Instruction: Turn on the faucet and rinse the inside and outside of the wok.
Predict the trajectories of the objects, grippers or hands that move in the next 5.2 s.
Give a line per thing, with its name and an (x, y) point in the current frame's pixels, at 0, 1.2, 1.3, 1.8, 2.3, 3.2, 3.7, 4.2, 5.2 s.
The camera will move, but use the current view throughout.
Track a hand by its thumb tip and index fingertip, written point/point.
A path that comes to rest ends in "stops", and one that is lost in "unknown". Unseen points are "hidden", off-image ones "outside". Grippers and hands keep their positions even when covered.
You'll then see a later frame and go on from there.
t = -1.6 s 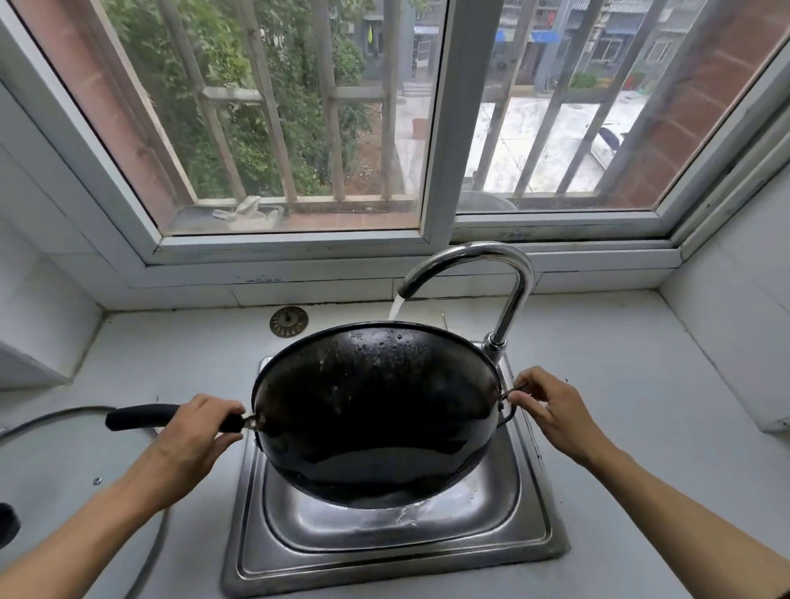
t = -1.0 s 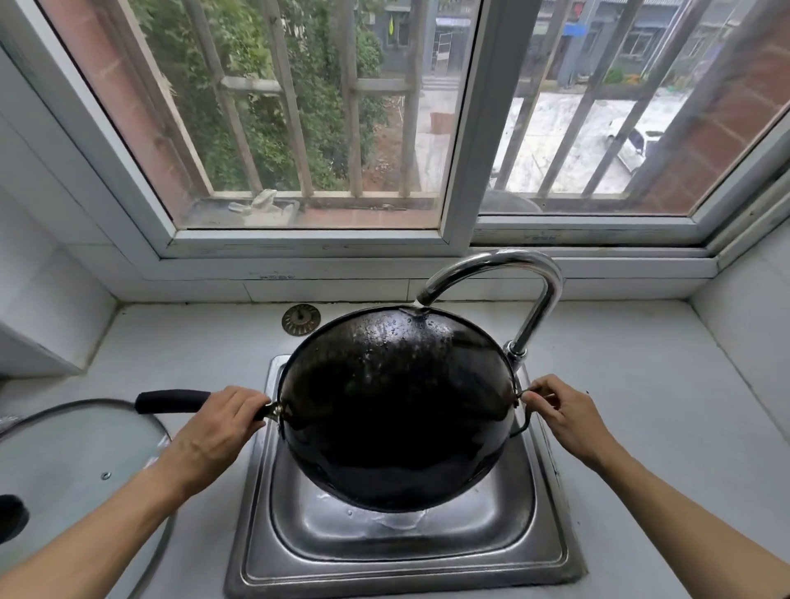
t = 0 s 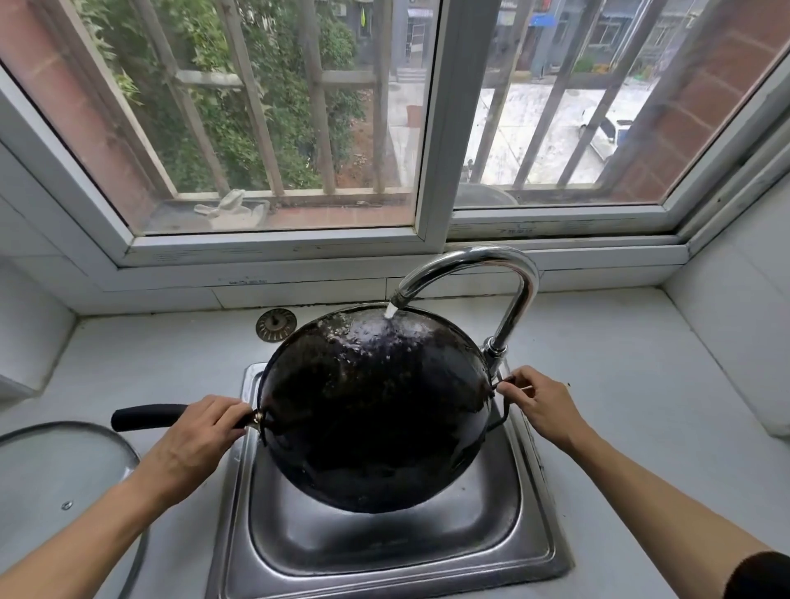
black wok with long handle: (375, 408) (365, 398) (357, 399) (336, 398) (353, 397) (411, 386) (380, 424) (357, 487) (363, 480)
left hand: (241, 429)/(247, 411) (231, 423)/(236, 404) (223, 425)/(227, 405) (198, 430)/(202, 412) (216, 424)/(221, 407) (283, 387)/(284, 370) (246, 427)/(246, 407) (202, 464)/(198, 450) (209, 477)/(211, 468)
right hand: (497, 386)/(504, 390) (486, 375)/(493, 380) (480, 374)/(488, 380) (460, 365)/(469, 369) (477, 371)/(482, 375) (536, 385)/(541, 388) (513, 411)/(521, 411) (511, 465)/(534, 456) (501, 480)/(521, 469)

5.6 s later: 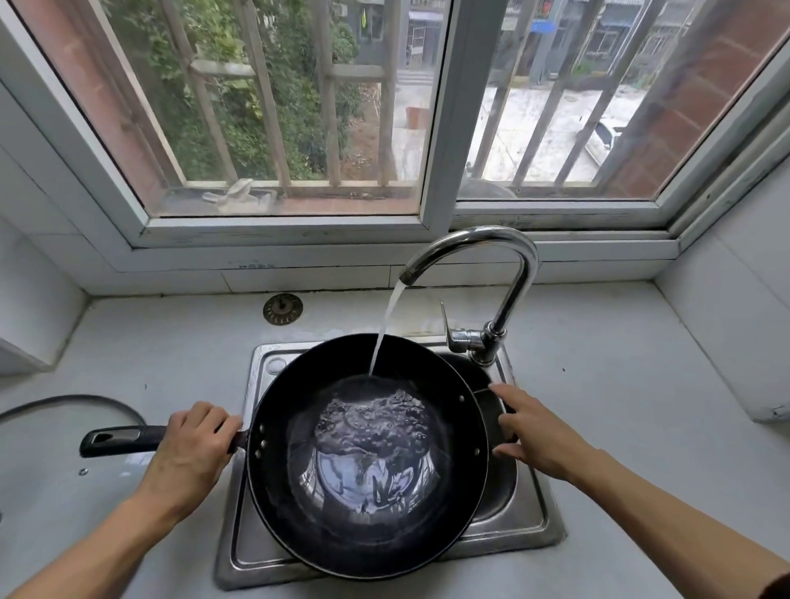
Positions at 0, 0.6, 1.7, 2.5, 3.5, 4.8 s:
black wok with long handle: (367, 456) (371, 452) (366, 403) (377, 389) (412, 372) (341, 369)
left hand: (226, 456)/(228, 443) (228, 449)/(228, 438) (222, 470)/(220, 445) (231, 441)/(236, 417) (266, 375)/(274, 355) (196, 427)/(198, 403)
right hand: (493, 452)/(510, 438) (498, 457)/(482, 407) (476, 433)/(486, 378) (488, 400)/(501, 379) (507, 407)/(527, 397) (453, 370)/(465, 349)

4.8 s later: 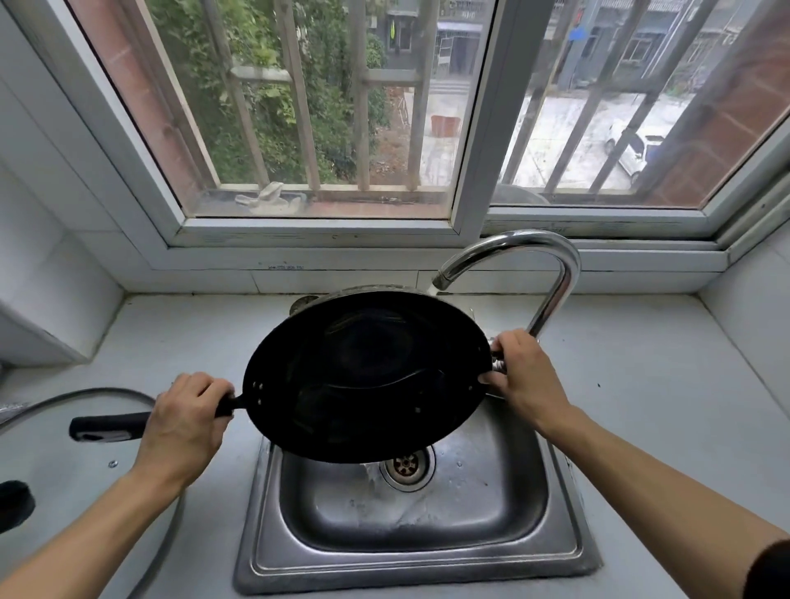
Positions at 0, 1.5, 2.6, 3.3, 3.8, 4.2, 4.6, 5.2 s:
black wok with long handle: (368, 374) (389, 438) (389, 454) (393, 452) (395, 455) (395, 453) (394, 453) (395, 460)
chrome faucet lever: (478, 326) (478, 326) (478, 326) (475, 317) (484, 311) (481, 317) (481, 326) (481, 326)
left hand: (222, 425)/(225, 401) (227, 450)/(235, 421) (249, 454)/(251, 435) (245, 475)/(253, 446) (249, 471)/(253, 447) (249, 470)/(251, 447) (244, 480)/(256, 450) (260, 460)/(266, 440)
right hand: (483, 380)/(497, 359) (510, 377)/(514, 373) (490, 408)/(495, 403) (456, 346)/(465, 313) (459, 331)/(476, 303) (467, 337)/(477, 309) (517, 446)/(484, 381) (525, 461)/(499, 408)

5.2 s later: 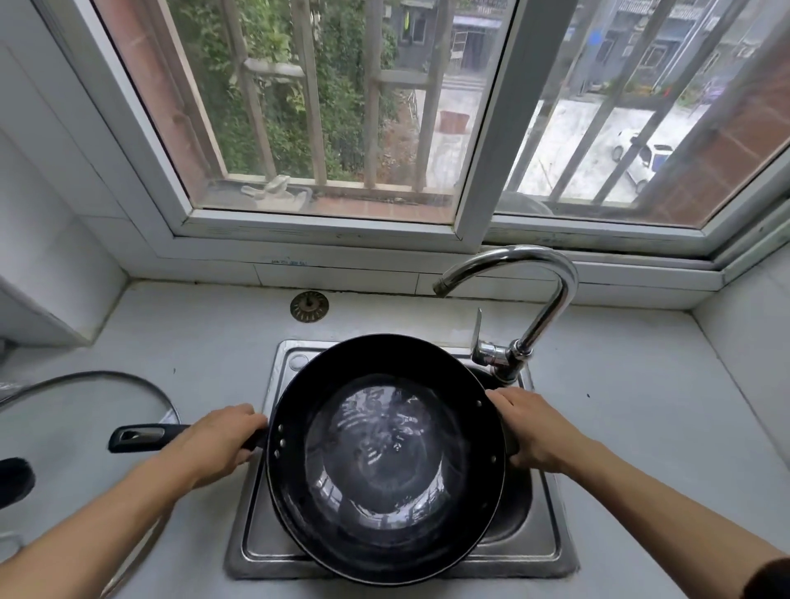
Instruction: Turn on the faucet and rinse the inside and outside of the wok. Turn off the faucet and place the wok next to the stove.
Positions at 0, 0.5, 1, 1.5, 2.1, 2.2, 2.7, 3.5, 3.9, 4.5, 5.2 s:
black wok with long handle: (386, 458) (375, 424) (375, 416) (385, 420) (411, 366) (416, 355) (408, 326) (422, 406) (628, 565) outside hidden
left hand: (255, 451)/(262, 432) (228, 446)/(243, 423) (228, 454)/(240, 429) (214, 452)/(218, 436) (173, 406)/(168, 396) (167, 394)/(159, 386) (166, 372)/(162, 357) (185, 397)/(208, 357) (341, 491)/(381, 461) outside unknown
right hand: (511, 466)/(490, 413) (504, 440)/(488, 373) (502, 445)/(492, 384) (511, 445)/(536, 395) (609, 409)/(675, 357) (627, 403)/(701, 344) (617, 390)/(674, 293) (657, 455)/(648, 319) outside outside unknown

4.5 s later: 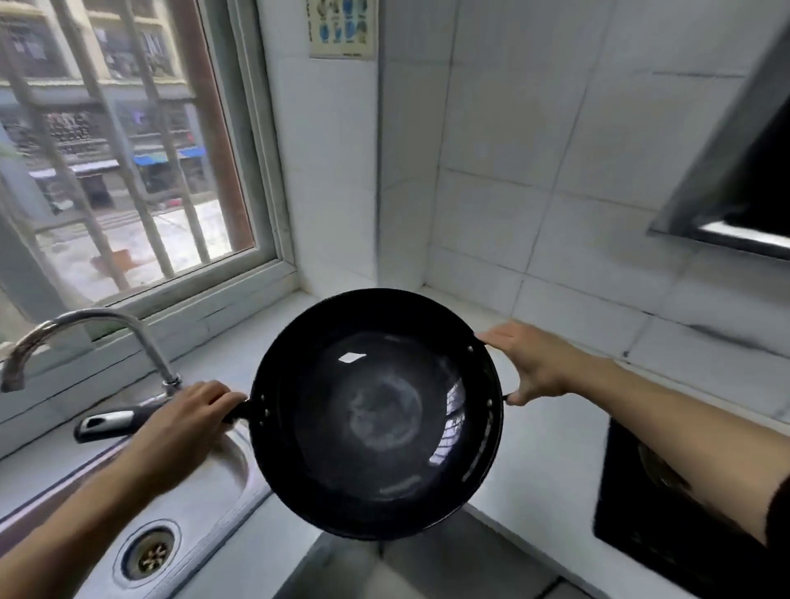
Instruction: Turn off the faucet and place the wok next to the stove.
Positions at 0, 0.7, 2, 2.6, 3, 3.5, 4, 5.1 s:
black wok with long handle: (375, 414) outside hidden outside outside outside outside outside
left hand: (230, 432)/(244, 405) (602, 501)/(633, 497) outside outside outside outside outside outside
right hand: (505, 405)/(471, 339) outside unknown

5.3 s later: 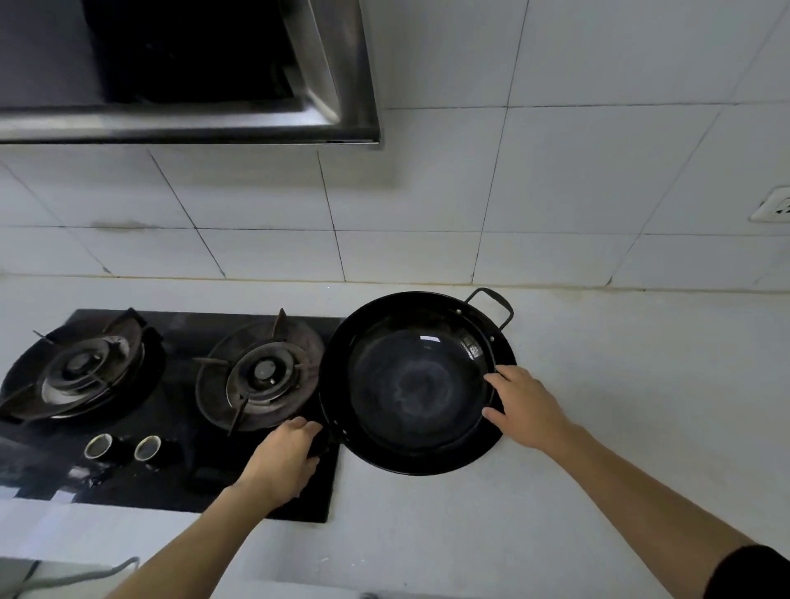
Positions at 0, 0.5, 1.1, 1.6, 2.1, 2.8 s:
black wok with long handle: (417, 383) (407, 389) (396, 395) (397, 393) (400, 395) (420, 401)
left hand: (317, 456)/(322, 426) (353, 520)/(355, 495) (370, 509)/(382, 505) (364, 477)/(327, 427) (365, 500)/(340, 444) (381, 510)/(364, 449)
right hand: (482, 405)/(486, 369) (453, 468)/(475, 444) (384, 527)/(426, 481) (357, 562)/(414, 489) (394, 569)/(429, 497) (423, 582)/(446, 513)

